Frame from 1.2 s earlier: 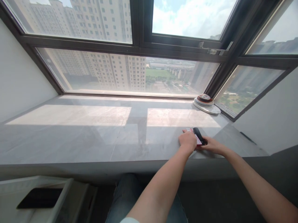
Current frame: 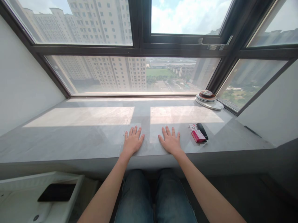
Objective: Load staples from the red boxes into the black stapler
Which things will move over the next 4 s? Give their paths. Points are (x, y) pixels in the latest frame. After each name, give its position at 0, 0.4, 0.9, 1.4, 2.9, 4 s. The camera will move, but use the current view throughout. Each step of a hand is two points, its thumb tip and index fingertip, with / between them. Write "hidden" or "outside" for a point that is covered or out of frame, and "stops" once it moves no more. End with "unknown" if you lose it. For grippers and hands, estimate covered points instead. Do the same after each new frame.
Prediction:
left hand: (143, 135)/(141, 128) (144, 135)/(141, 128) (144, 135)/(142, 128) (145, 136)/(142, 128) (146, 137)/(142, 144) (144, 133)/(146, 138)

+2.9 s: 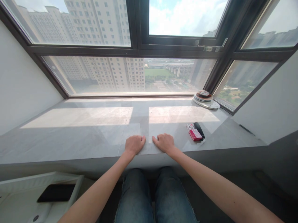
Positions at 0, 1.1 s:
left hand: (145, 136)/(141, 143) (143, 133)/(145, 137)

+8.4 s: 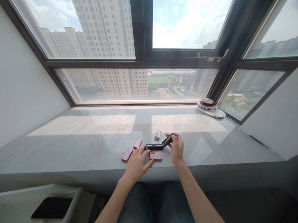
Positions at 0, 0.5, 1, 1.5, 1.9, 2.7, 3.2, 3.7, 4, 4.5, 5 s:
black stapler: (161, 145) (162, 143) (162, 143) (162, 143) (162, 143) (162, 143) (159, 144) (152, 143) (152, 146) (152, 146) (170, 145)
red staple box: (156, 155) (155, 156) (159, 155) (150, 155) (149, 155) (155, 153) (157, 154) (157, 154) (157, 156) (133, 155) (151, 147)
red staple box: (138, 144) (138, 144) (138, 144) (138, 144) (138, 144) (138, 144) (138, 144) (138, 144) (138, 144) (138, 144) (148, 136)
left hand: (152, 160)/(152, 152) (152, 160)/(151, 154) (149, 160)/(149, 154) (149, 159)/(150, 152) (149, 158)/(149, 153) (151, 153)/(150, 156) (152, 151)/(151, 151) (156, 154)/(152, 152) (159, 158)/(156, 157) (136, 155)/(132, 142) (153, 146)/(151, 137)
right hand: (172, 137)/(170, 135) (160, 153)/(162, 157) (166, 150)/(167, 152) (151, 145)/(152, 146) (149, 151)/(149, 152) (161, 153)/(163, 155) (168, 139)/(168, 136) (151, 146)/(152, 142) (152, 147)/(153, 143) (153, 146)/(154, 143) (169, 143)/(171, 141)

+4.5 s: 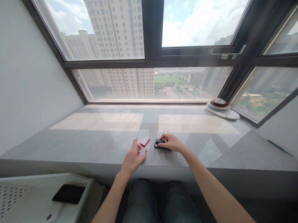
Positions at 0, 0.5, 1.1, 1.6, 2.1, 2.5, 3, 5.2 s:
black stapler: (161, 144) (178, 145) (170, 139) (142, 143) (129, 142) stops
red staple box: (142, 152) (159, 145) hidden hidden hidden (123, 147) stops
red staple box: (145, 141) (155, 135) (160, 132) (133, 136) (126, 137) (121, 137) stops
small white staple box: (166, 132) (166, 132) (166, 132) (137, 137) (124, 136) stops
left hand: (144, 152)/(141, 140) (161, 145)/(158, 136) (166, 140)/(163, 134) (137, 145)/(136, 139) (121, 144)/(122, 137) (149, 147)/(151, 141) (159, 149)/(158, 139) (164, 138)/(165, 139)
right hand: (160, 145)/(162, 141) (178, 142)/(179, 141) (168, 134)/(171, 136) (142, 140)/(142, 140) (133, 138)/(136, 135) (166, 145)/(165, 137) unknown

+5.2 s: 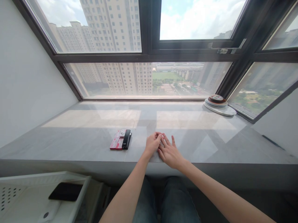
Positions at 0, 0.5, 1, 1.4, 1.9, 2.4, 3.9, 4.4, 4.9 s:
left hand: (162, 135)/(162, 136) (163, 135)/(164, 137) (163, 135)/(164, 136) (163, 136)/(164, 137) (162, 138)/(164, 138) (162, 143)/(163, 147) (155, 180)/(162, 190) (157, 185)/(165, 193) (157, 192)/(165, 191)
right hand: (159, 150)/(156, 140) (160, 150)/(156, 140) (159, 150)/(156, 141) (160, 150)/(156, 141) (160, 149)/(156, 142) (155, 164)/(153, 150) (160, 219)/(149, 200) outside/(147, 209) outside/(149, 218)

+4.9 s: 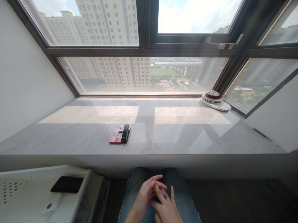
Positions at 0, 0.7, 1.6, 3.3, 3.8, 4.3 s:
left hand: (155, 180)/(163, 179) (146, 177)/(160, 172) (156, 203)/(158, 201) unknown
right hand: (159, 212)/(148, 203) (160, 197)/(154, 192) (166, 186)/(161, 191) (158, 183)/(154, 173) (163, 181)/(155, 171) (163, 190)/(156, 176)

